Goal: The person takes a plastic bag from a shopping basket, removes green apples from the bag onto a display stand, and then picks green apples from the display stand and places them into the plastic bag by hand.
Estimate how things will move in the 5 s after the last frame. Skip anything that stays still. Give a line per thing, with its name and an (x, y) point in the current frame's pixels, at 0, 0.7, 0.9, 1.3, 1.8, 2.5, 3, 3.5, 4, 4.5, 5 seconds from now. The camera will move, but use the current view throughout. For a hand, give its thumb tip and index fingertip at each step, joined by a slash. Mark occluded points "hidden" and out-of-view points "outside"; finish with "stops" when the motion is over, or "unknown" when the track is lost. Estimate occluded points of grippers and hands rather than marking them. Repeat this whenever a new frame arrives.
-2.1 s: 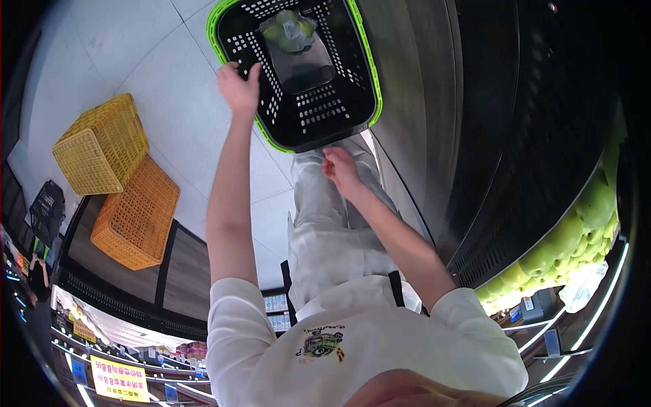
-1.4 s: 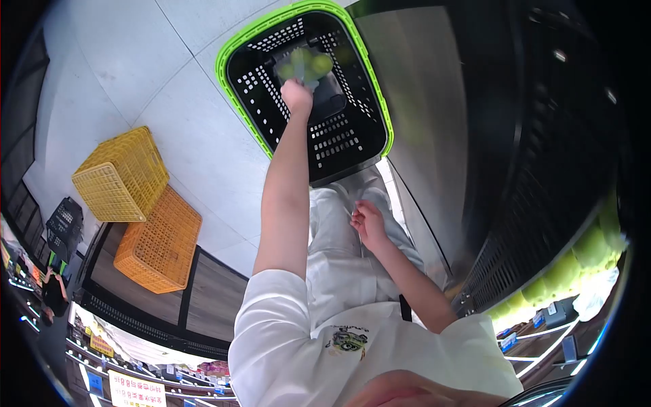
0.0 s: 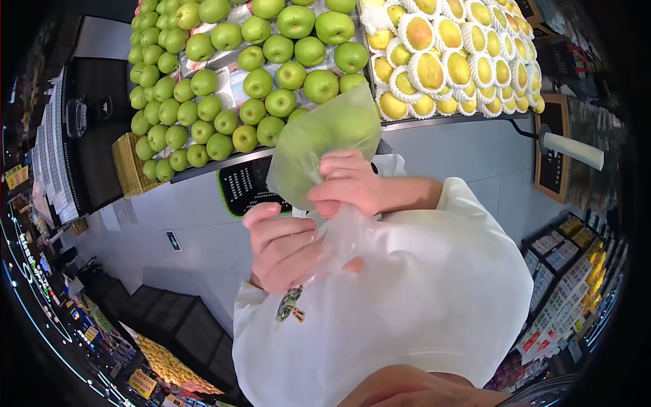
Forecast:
clear plastic bag: (325, 163) (358, 83) (346, 82) (348, 84) (332, 84) (319, 96) (334, 103) (336, 85) (353, 74) (351, 75) (326, 83)
left hand: (359, 250)/(325, 241) (340, 120)/(317, 98) (331, 118)/(315, 97) (327, 119)/(317, 97) (320, 120)/(309, 103) (296, 119)/(291, 111) (304, 118)/(304, 112) (336, 114)/(327, 96) (329, 83)/(328, 77) (319, 82)/(315, 73) (285, 114)/(265, 96)
right hand: (314, 202)/(314, 190) (353, 90)/(380, 68) (356, 93)/(370, 79) (384, 81)/(383, 82) (337, 71)/(351, 57) (321, 119)/(337, 77) (342, 111)/(335, 91) (352, 76)/(354, 64) (398, 38)/(383, 35) (399, 40)/(381, 32) (366, 68)/(367, 46)

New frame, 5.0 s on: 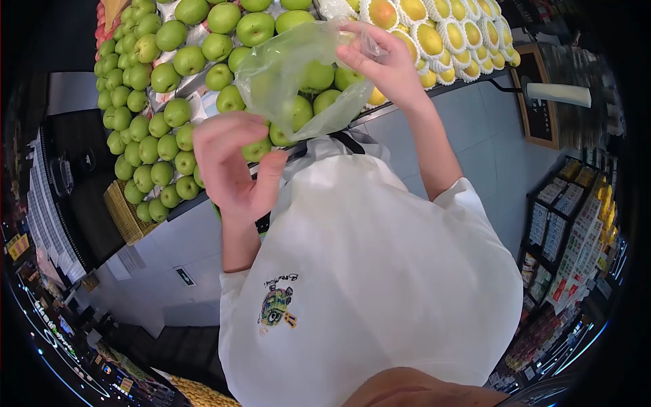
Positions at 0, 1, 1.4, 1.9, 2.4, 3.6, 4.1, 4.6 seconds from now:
clear plastic bag: (300, 81) (315, 94) (316, 99) (315, 104) (320, 101) stops
green apple: hidden hidden (334, 110) (285, 137) (232, 124) (217, 86) (219, 86) (219, 78)
left hand: (264, 123)/(237, 108) (334, 119)/(338, 94) (354, 120)/(333, 79) (255, 161)/(266, 115) (198, 146)/(196, 129) (190, 120)/(171, 114) (203, 111)/(179, 102) (202, 104)/(182, 94)
right hand: (338, 56)/(334, 34) (353, 84)/(348, 64) (353, 76)/(351, 64) (351, 85)/(337, 59) (286, 90)/(268, 38) (199, 110)/(180, 95) (190, 105)/(188, 91) (162, 88)/(156, 79)

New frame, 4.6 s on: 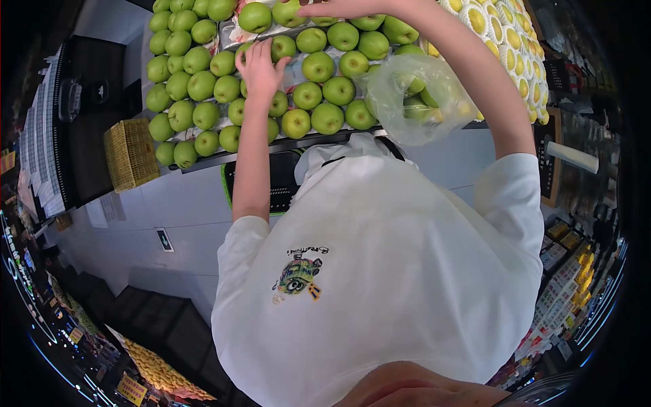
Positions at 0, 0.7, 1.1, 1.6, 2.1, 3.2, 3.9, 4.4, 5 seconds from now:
clear plastic bag: (419, 99) (419, 99) (421, 101) (421, 93) (416, 94) (424, 73) (426, 87) stops
green apple: hidden hidden hidden hidden (417, 85) (448, 110) (313, 121) (284, 98) (285, 74)
left hand: (287, 59)/(270, 40) (327, 70)/(316, 54) (434, 105)/(441, 92) (410, 92)/(421, 74) (416, 98)/(419, 76) (446, 144)/(446, 77) (338, 137)/(287, 101) (296, 120)/(273, 84) (300, 89)/(273, 63)
right hand: (303, 16)/(290, 6) (472, 91)/(480, 70) (460, 103)/(465, 88) (465, 92)/(468, 77) (456, 91)/(461, 76) (442, 91)/(450, 72) (342, 139)/(336, 92) (279, 113)/(276, 81) (312, 84)/(302, 56)

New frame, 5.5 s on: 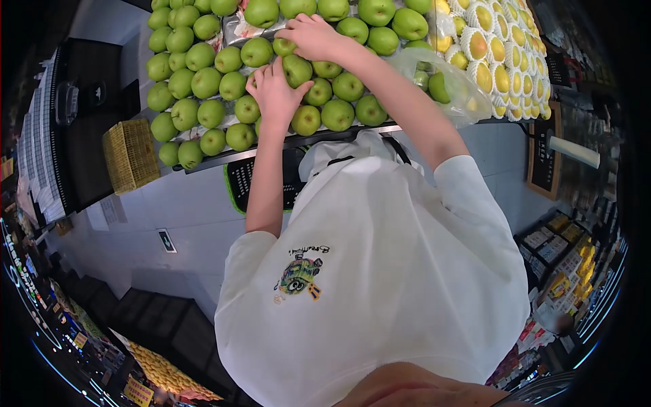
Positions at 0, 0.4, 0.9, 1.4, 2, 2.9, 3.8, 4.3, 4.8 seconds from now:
clear plastic bag: (442, 86) (442, 86) (442, 86) (442, 86) (442, 86) (444, 93) (456, 75) (447, 86) (453, 91)
green apple: (439, 86) (439, 86) (439, 86) (439, 86) (439, 86) hidden (428, 102) (305, 120) (319, 120)
left hand: (312, 85)/(281, 57) (312, 83)/(280, 58) (315, 75)/(277, 58) (309, 82)/(277, 60) (382, 109)/(377, 100) (441, 102)/(447, 80) (431, 131)/(421, 64) (267, 115)/(319, 98) (278, 122)/(325, 106)
right hand: (299, 47)/(279, 36) (296, 44)/(271, 42) (297, 47)/(271, 33) (298, 37)/(265, 35) (475, 70)/(484, 32) (478, 100)/(489, 77) (498, 64)/(493, 51) (508, 56)/(504, 41) (493, 89)/(514, 61)

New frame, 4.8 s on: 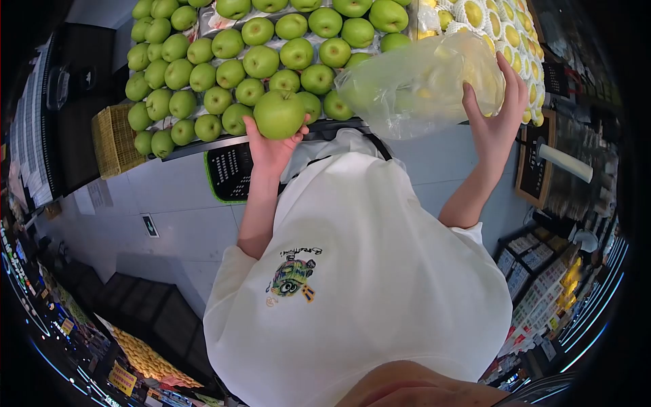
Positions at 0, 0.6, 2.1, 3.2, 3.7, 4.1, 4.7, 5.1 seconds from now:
green apple: (279, 114) (288, 107) (201, 15) stops
left hand: (236, 115)/(286, 99) (303, 121)/(280, 96) (216, 22)/(182, 12) (210, 25)/(184, 7) (214, 27)/(187, 9) (211, 26)/(187, 11) (207, 24)/(188, 11) (195, 24)/(177, 14)
right hand: (468, 85)/(494, 56) (299, 137)/(275, 102) (268, 135)/(251, 106) (288, 117)/(278, 89) (289, 113)/(278, 90) (292, 108)/(282, 87) (290, 113)/(279, 91) (292, 114)/(281, 93)

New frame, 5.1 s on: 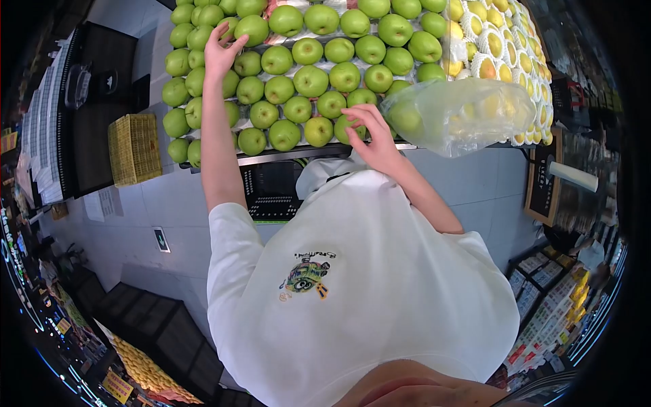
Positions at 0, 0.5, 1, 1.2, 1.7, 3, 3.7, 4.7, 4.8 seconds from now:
clear plastic bag: (458, 116) (458, 116) (466, 104) (434, 109) (424, 109) (528, 82) (525, 76) (533, 58) (533, 58)
green apple: (251, 31) (287, 21) stops
green apple: (405, 118) (405, 118) hidden hidden hidden (347, 112) (370, 143) (402, 134) (397, 134)
left hand: (248, 36)/(227, 23) (356, 44)/(346, 19) (459, 109)/(457, 105) (421, 112)/(421, 110) (419, 126)/(421, 108) (325, 134)/(359, 75) (350, 140)/(375, 129) (378, 126)/(401, 129) (374, 128)/(395, 130)
right hand: (350, 133)/(343, 111) (415, 149)/(426, 136) (489, 129)/(519, 125) (468, 145)/(501, 117) (453, 142)/(471, 105) (563, 106)/(565, 100) (535, 39)/(549, 33) (406, 166)/(407, 113) (400, 165)/(401, 112)

